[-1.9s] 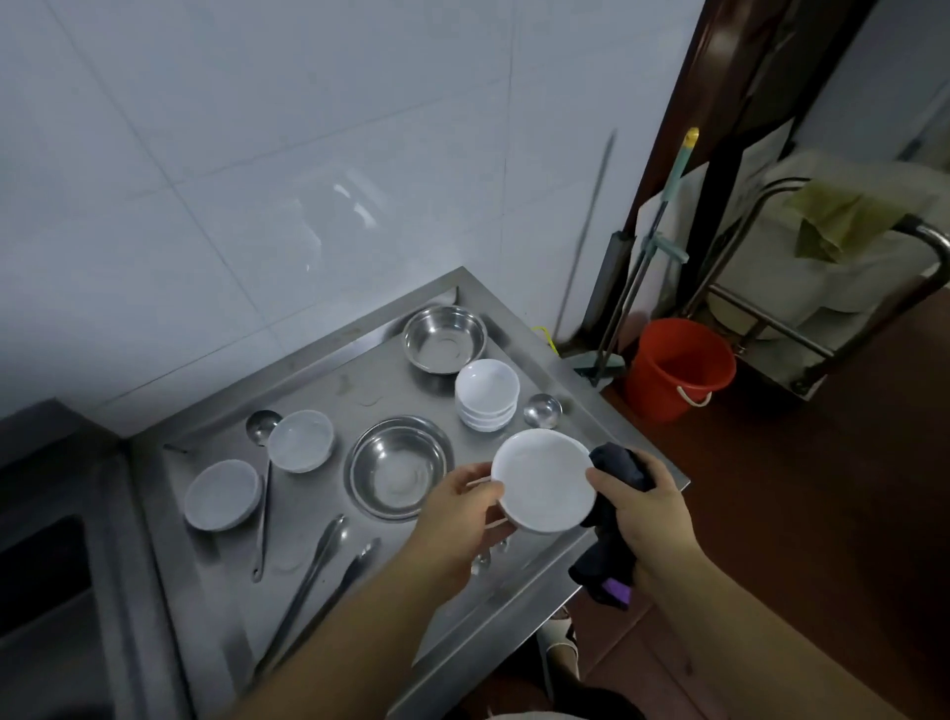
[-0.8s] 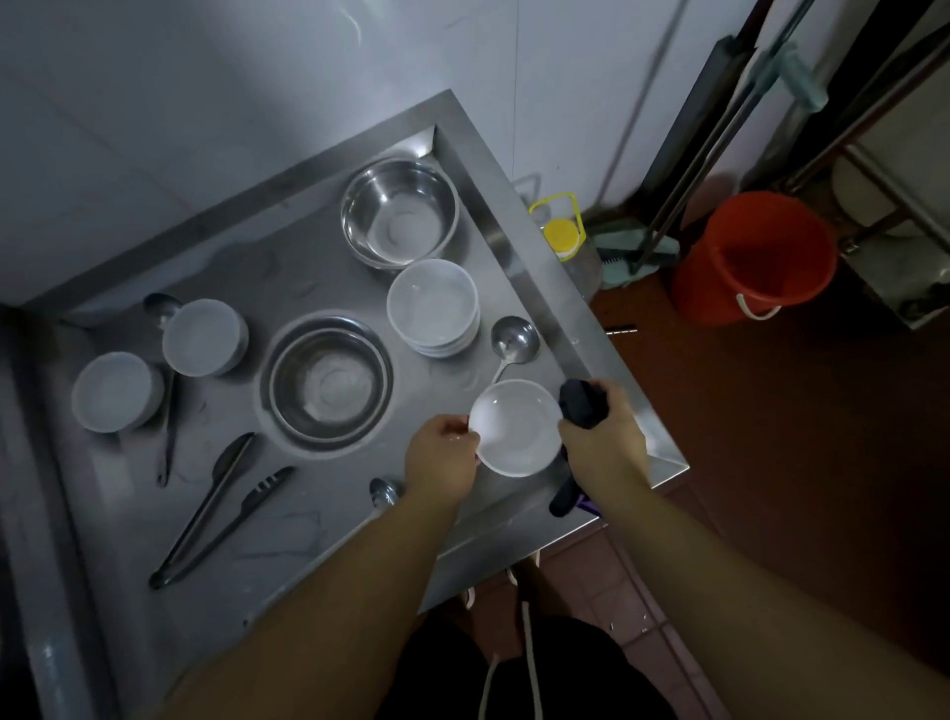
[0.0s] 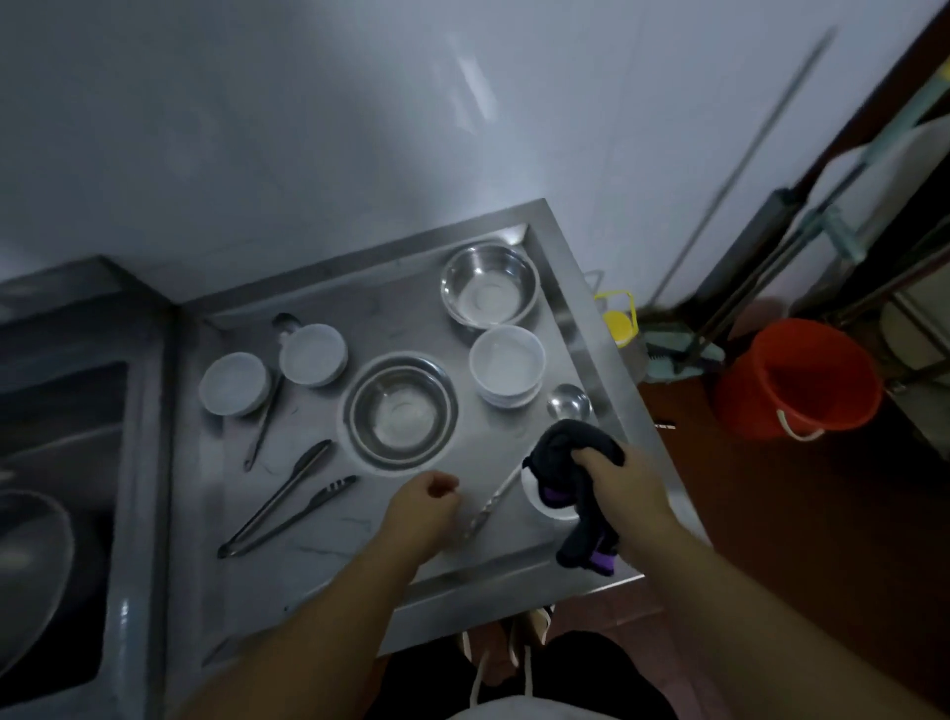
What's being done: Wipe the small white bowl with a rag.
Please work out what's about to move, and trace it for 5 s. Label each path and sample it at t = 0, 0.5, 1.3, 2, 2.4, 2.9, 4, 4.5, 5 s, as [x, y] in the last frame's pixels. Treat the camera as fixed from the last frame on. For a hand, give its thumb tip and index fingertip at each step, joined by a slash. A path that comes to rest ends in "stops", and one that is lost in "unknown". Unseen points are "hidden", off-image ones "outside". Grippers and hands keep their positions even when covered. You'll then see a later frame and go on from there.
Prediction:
small white bowl: [235, 383] [235, 383] [237, 383] [210, 401] [173, 417] [76, 431] outside outside outside
dark rag with purple patch: [576, 487] [401, 484] [358, 478] [321, 462] [182, 445] [38, 444] hidden outside outside
left hand: [453, 497]/[457, 484] [290, 524]/[296, 516] [229, 408]/[240, 427] [200, 419]/[206, 421] [156, 436]/[170, 434] outside/[123, 401] outside outside outside
right hand: [578, 454]/[576, 465] [385, 452]/[384, 453] [360, 455]/[366, 448] [323, 435]/[325, 427] [191, 389]/[164, 411] outside unknown

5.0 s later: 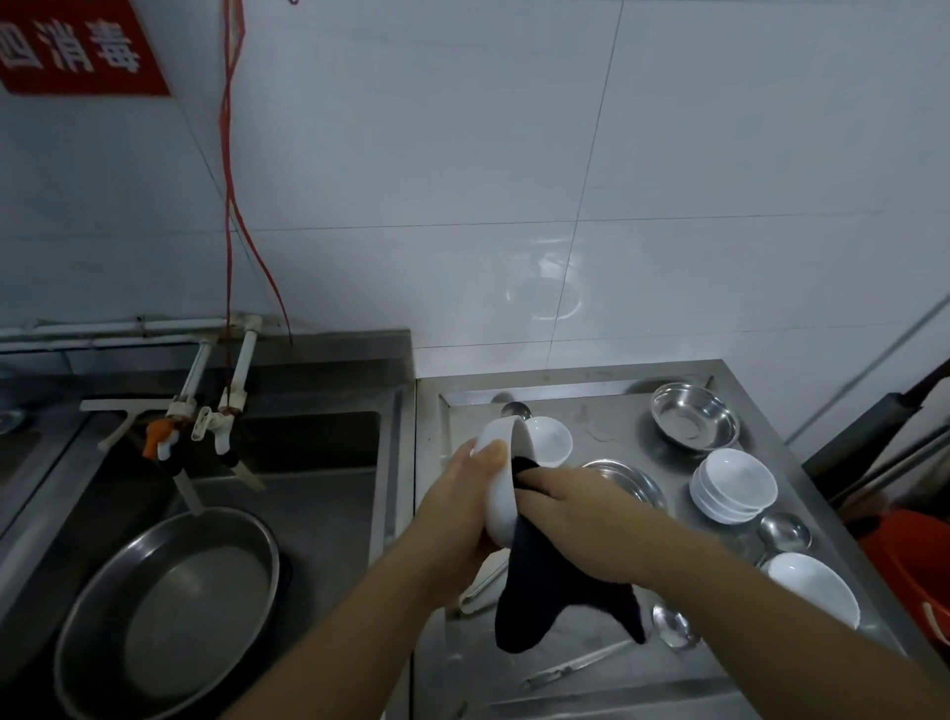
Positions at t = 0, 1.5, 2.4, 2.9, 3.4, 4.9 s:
small white bowl: [503, 478] [540, 470] [525, 477] [538, 496] [561, 458] [544, 453]
dark rag with purple patch: [549, 579] [582, 545] [575, 450] [570, 483] [591, 511] [593, 488]
left hand: [507, 443]/[515, 449] [495, 448]/[521, 461] [516, 468]/[526, 459] [529, 502]/[540, 488] [552, 485]/[561, 452] [520, 433]/[531, 420]
right hand: [508, 495]/[505, 514] [563, 483]/[543, 467] [575, 432]/[559, 414] [553, 397]/[542, 406] [594, 420]/[552, 453] [585, 398]/[565, 437]

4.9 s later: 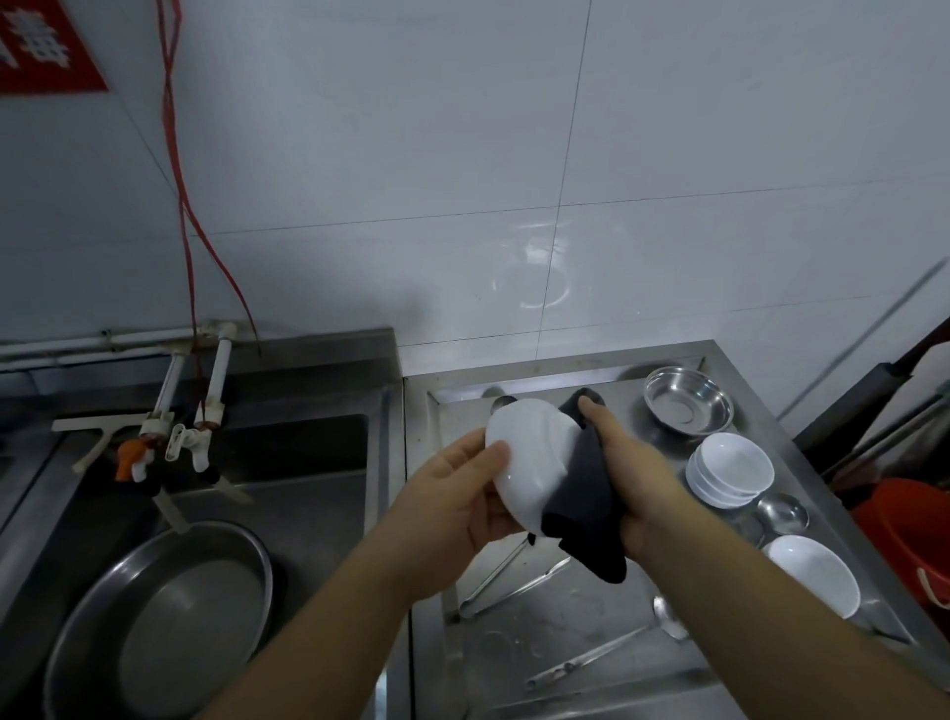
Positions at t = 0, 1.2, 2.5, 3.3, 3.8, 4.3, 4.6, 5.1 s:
small white bowl: [533, 462] [541, 458] [668, 504] [844, 568] [819, 577] [815, 572] [823, 569] [826, 564]
dark rag with purple patch: [586, 494] [577, 499] [724, 574] [925, 613] [890, 613] [884, 611] [932, 614] [802, 553]
left hand: [505, 447]/[518, 427] [557, 489]/[584, 475] [618, 486]/[635, 487] [803, 552]/[803, 545] [776, 567]/[780, 558] [772, 561]/[785, 553] [782, 563]/[772, 552] [688, 537]/[680, 530]
right hand: [574, 400]/[555, 441] [569, 408]/[563, 405] [719, 496]/[715, 498] [895, 567]/[922, 561] [869, 581]/[892, 578] [868, 579]/[878, 572] [917, 574]/[926, 564] [768, 518]/[777, 510]

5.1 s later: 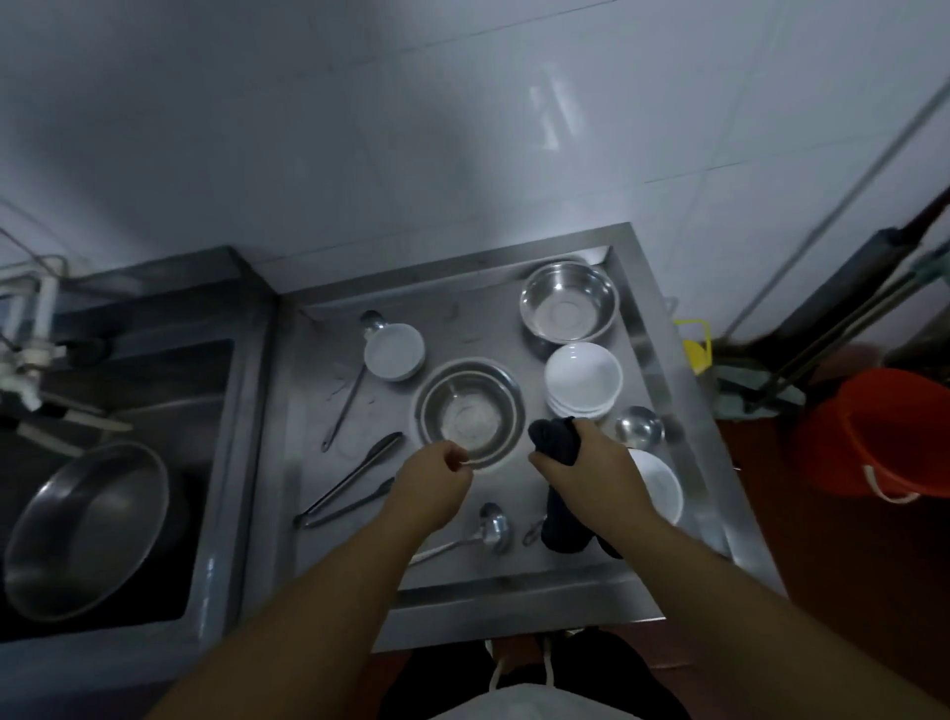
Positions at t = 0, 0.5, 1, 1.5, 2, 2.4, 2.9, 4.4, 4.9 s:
small white bowl: [395, 352] [395, 352] [395, 352] [385, 361] [345, 393] [293, 400] [190, 419] [101, 449] [98, 434]
dark rag with purple patch: [563, 487] [451, 436] [439, 417] [439, 433] [395, 421] [339, 413] [179, 464] [151, 512] [99, 457]
left hand: [466, 466]/[469, 458] [357, 446]/[363, 438] [379, 378]/[375, 389] [372, 377]/[374, 376] [340, 413]/[346, 414] [321, 422]/[337, 403] [163, 401]/[256, 399] [41, 458]/[156, 378] [54, 460]/[165, 390]
right hand: [532, 451]/[555, 440] [431, 433]/[454, 416] [431, 419]/[449, 409] [437, 398]/[459, 408] [399, 376]/[392, 392] [322, 380]/[334, 344] [174, 421]/[153, 379] [74, 468]/[134, 483] [97, 411]/[88, 413]

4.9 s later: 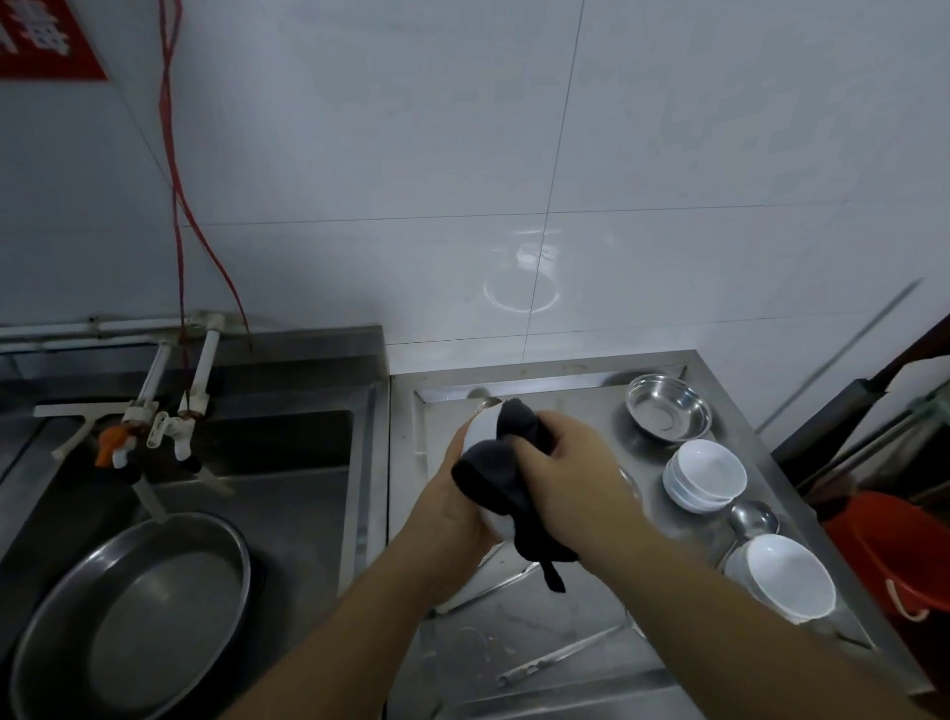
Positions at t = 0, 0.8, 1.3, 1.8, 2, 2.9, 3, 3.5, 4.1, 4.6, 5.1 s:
small white bowl: [488, 460] [497, 489] [501, 498] [525, 463] [501, 451] [495, 537] [509, 541] [533, 488] [559, 472] [565, 464] [547, 434]
dark rag with purple patch: [509, 478] [537, 502] [570, 526] [591, 528] [577, 545] [517, 525] [532, 508] [581, 485] [612, 457] [620, 457] [593, 481]
left hand: [525, 470]/[509, 431] [511, 464]/[503, 435] [527, 519]/[509, 428] [468, 490]/[512, 497] [447, 461]/[479, 449] [505, 524]/[530, 508] [511, 527]/[533, 519] [508, 489]/[531, 472] [535, 441]/[552, 427] [539, 470]/[554, 441] [555, 487]/[551, 495]
right hand: [512, 437]/[504, 439] [511, 489]/[493, 449] [510, 454]/[486, 478] [560, 433]/[515, 445] [562, 455]/[529, 469] [501, 490]/[490, 450] [517, 462]/[505, 431] [568, 433]/[550, 434] [585, 405]/[571, 417] [597, 418]/[578, 429] [575, 454]/[548, 451]

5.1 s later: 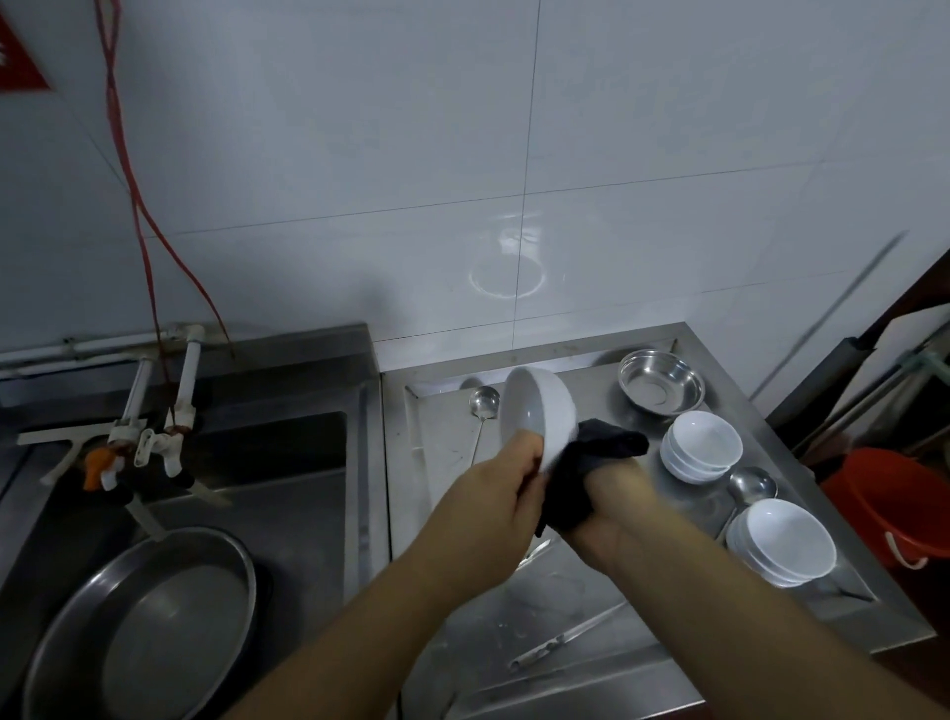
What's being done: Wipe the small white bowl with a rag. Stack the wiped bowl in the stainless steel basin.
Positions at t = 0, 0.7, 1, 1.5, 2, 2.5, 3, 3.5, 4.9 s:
small white bowl: [536, 420] [583, 467] [649, 474] [788, 496] [819, 527] [804, 531] stops
dark rag with purple patch: [586, 463] [643, 491] [699, 509] [855, 522] [878, 534] [855, 540] [849, 542] [868, 506] [572, 674]
left hand: [547, 473]/[543, 482] [589, 531]/[615, 504] [652, 491]/[648, 461] [751, 493]/[749, 488] [787, 526]/[776, 524] [767, 529]/[769, 524] [766, 530]/[779, 527] [735, 526]/[715, 510] [540, 634]/[536, 617]
right hand: [566, 438]/[539, 436] [630, 454]/[632, 456] [694, 465]/[682, 461] [837, 494]/[842, 485] [866, 521]/[877, 501] [854, 530]/[861, 510] [848, 529]/[859, 513] [865, 492]/[874, 476] [575, 635]/[572, 595]

